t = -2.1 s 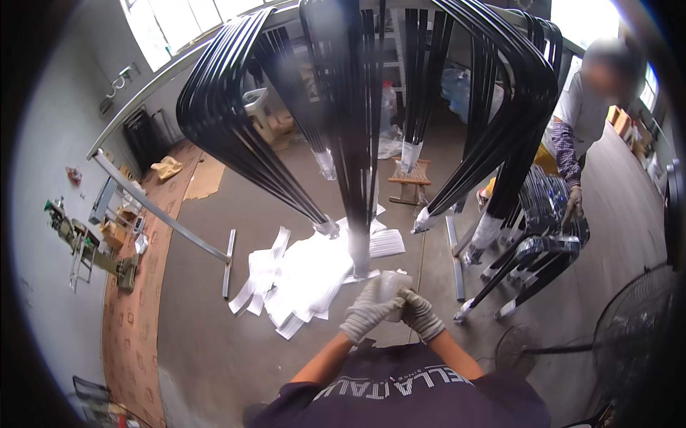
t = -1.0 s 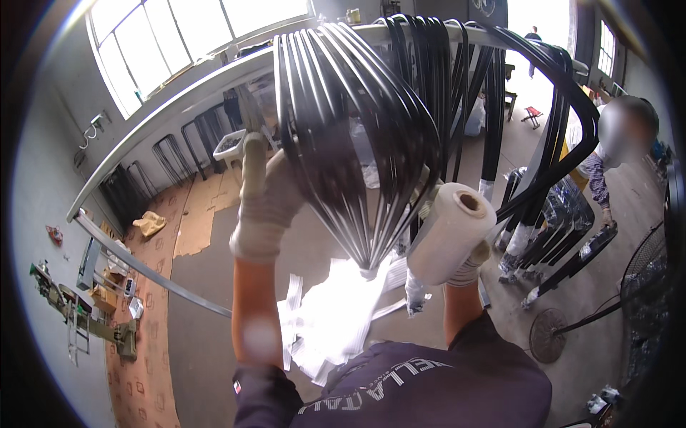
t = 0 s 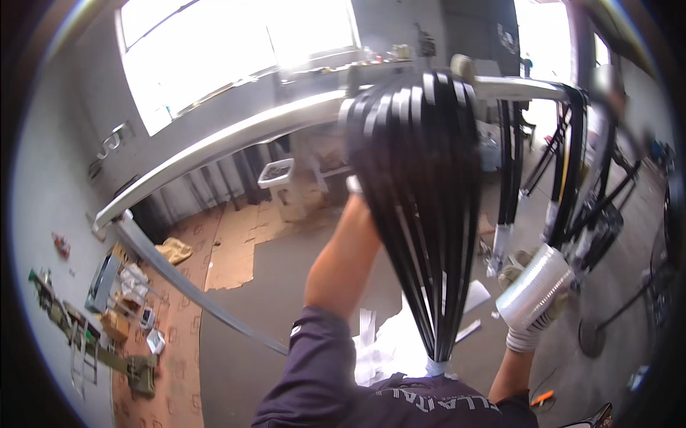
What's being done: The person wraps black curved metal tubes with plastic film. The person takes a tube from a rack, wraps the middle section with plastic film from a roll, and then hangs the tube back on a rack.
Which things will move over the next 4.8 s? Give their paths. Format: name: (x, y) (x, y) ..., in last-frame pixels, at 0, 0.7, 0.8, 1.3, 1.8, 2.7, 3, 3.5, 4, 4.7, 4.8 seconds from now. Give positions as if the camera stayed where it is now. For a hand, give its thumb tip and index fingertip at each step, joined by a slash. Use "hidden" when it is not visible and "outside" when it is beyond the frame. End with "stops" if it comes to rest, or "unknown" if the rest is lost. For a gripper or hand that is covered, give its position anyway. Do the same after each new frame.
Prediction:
bundle of black U-shaped metal tubes: (413, 144) (200, 218) (183, 222) (129, 249) (130, 230) (96, 228) (93, 215) (123, 236) (167, 277) (189, 311) (199, 320)
roll of clear plastic film: (534, 287) (204, 357) (183, 353) (138, 345) (92, 301) (75, 237) (72, 225) (111, 234) (159, 282) (186, 333) (198, 346)
left hand: (357, 104)/(431, 102) (130, 216)/(148, 195) (114, 222)/(126, 203) (81, 262)/(98, 243) (104, 265)/(108, 264) (81, 225)/(86, 223) (87, 209)/(89, 207) (107, 233)/(112, 231) (156, 284)/(162, 285) (178, 344)/(189, 341) (186, 355)/(199, 355)
right hand: (572, 297)/(538, 248) (204, 378)/(201, 309) (178, 365)/(179, 313) (130, 356)/(131, 306) (84, 299)/(90, 274) (66, 229)/(72, 218) (65, 220)/(70, 209) (108, 224)/(109, 217) (159, 273)/(164, 272) (186, 326)/(191, 324) (197, 341)/(204, 339)

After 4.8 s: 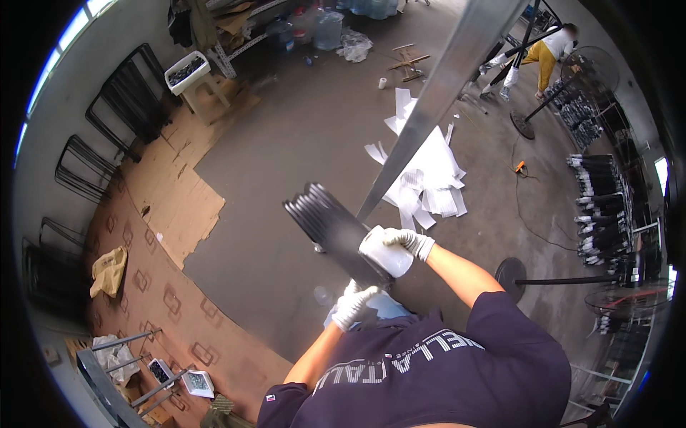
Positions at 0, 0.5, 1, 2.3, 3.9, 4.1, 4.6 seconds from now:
bundle of black U-shaped metal tubes: (334, 230) (361, 205) (386, 200) (386, 200) (386, 200) (386, 200) (359, 217)
roll of clear plastic film: (386, 251) (418, 221) (448, 214) (444, 277) (470, 230) (459, 225) (410, 202)
left hand: (378, 289)/(374, 273) (399, 232)/(391, 222) (408, 234)/(395, 224) (433, 249)/(430, 246) (411, 245)/(417, 244) (403, 255)/(409, 254) (376, 250)/(379, 245)
right hand: (386, 243)/(371, 241) (418, 215)/(403, 211) (463, 203)/(433, 198) (468, 261)/(437, 255) (481, 211)/(448, 221) (470, 215)/(447, 225) (412, 213)/(399, 193)

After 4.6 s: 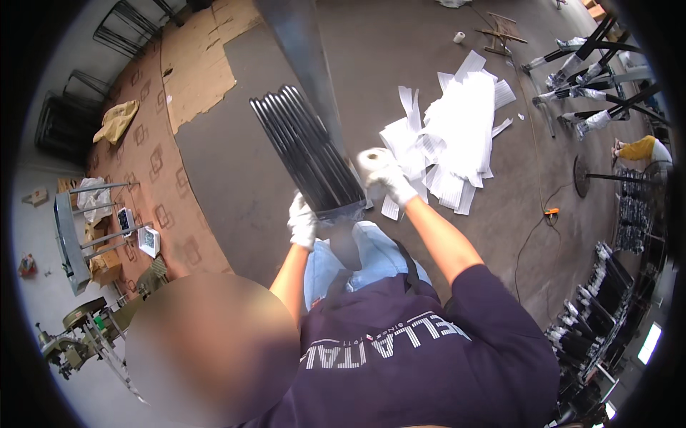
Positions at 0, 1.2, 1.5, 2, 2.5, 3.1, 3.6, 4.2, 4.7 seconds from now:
bundle of black U-shaped metal tubes: (305, 153) (302, 139) (307, 137) (293, 150) (235, 174) (232, 180) (254, 188) (264, 179) (272, 175)
roll of clear plastic film: (375, 168) (330, 208) (304, 208) (302, 245) (286, 231) (299, 239) (329, 292) (281, 247) (257, 223)
left hand: (306, 196)/(313, 194) (306, 176)/(321, 170) (308, 212)/(305, 186) (283, 246)/(313, 222) (273, 215)/(288, 213) (258, 256)/(281, 226) (274, 231)/(301, 224) (275, 219)/(285, 198) (269, 245)/(270, 226)
right hand: (366, 181)/(371, 151) (316, 200)/(351, 158) (333, 201)/(357, 155) (317, 211)/(336, 175) (279, 234)/(279, 213) (296, 236)/(292, 217) (323, 298)/(322, 265) (258, 188)/(254, 180) (275, 206)/(267, 204)

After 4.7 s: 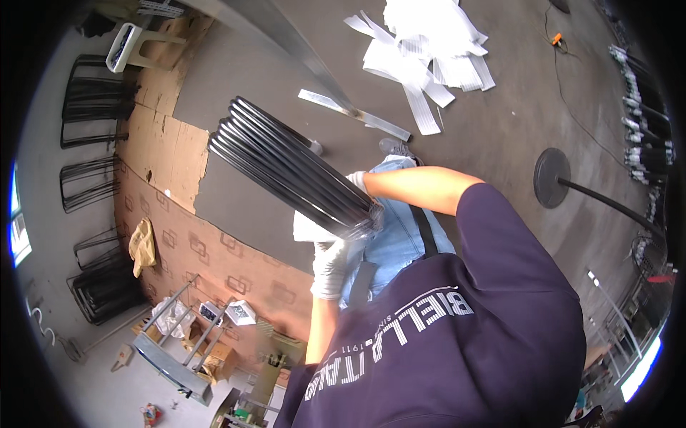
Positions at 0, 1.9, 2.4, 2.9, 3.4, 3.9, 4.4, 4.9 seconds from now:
bundle of black U-shaped metal tubes: (292, 169) (259, 229) (240, 234) (234, 244) stops
roll of clear plastic film: (314, 226) hidden (286, 254) (303, 276) (344, 174) (295, 267) (293, 172) (275, 256)
left hand: (343, 237)/(330, 218) (307, 238)/(299, 228) (288, 241)/(282, 238) (311, 269)/(291, 262) (310, 237)/(298, 219) (300, 269)/(287, 259) (269, 232)/(261, 216) (275, 252)/(274, 246)
right hand: (318, 195)/(310, 200) (294, 230)/(279, 225) (232, 217)/(245, 233) (246, 218)/(247, 235) (329, 169)/(331, 169) (304, 238)/(302, 232) (255, 160)/(261, 155) (273, 216)/(274, 222)

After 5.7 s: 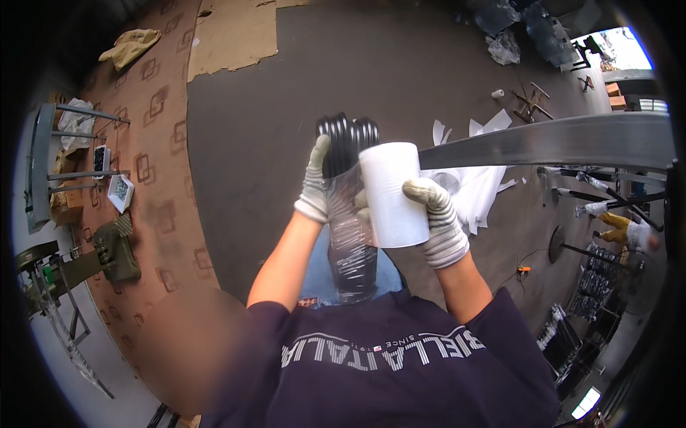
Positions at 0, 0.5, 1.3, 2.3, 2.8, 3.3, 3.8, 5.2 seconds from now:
bundle of black U-shaped metal tubes: (348, 203) (351, 203) (327, 222) (357, 190) stops
roll of clear plastic film: (393, 195) (311, 216) (313, 150) (402, 171) (253, 183) (344, 100) hidden (407, 126)
left hand: (316, 138)/(366, 140) (336, 147)/(347, 146) (324, 161)/(304, 142) (359, 172)/(328, 158) (253, 179)/(259, 183) (342, 97)/(332, 122) (319, 130)/(321, 133) (356, 131)/(362, 130)
right hand: (415, 186)/(375, 169) (336, 173)/(323, 169) (343, 135)/(313, 136) (403, 151)/(386, 152) (275, 169)/(263, 175) (343, 81)/(339, 85) (362, 164)/(347, 166) (410, 98)/(396, 104)

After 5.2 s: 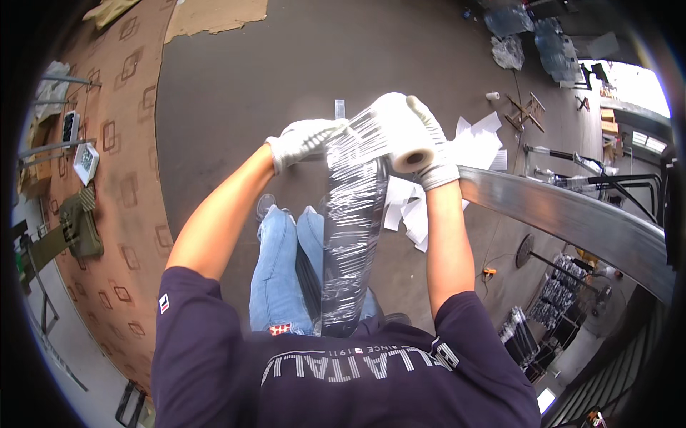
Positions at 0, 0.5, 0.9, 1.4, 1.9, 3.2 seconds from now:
bundle of black U-shaped metal tubes: (352, 235) (352, 235) (268, 236) (336, 233) stops
roll of clear plastic film: (402, 133) (283, 130) (194, 140) (346, 107) hidden (278, 82)
left hand: (338, 130)/(345, 127) (264, 167)/(277, 167) (197, 114)/(213, 126) (318, 82)/(325, 111) (283, 133)/(286, 144) (266, 63)/(274, 71)
right hand: (412, 99)/(392, 104) (298, 181)/(287, 178) (282, 168)/(282, 172) (346, 77)/(336, 87) (317, 194)/(305, 192) (285, 117)/(302, 105)

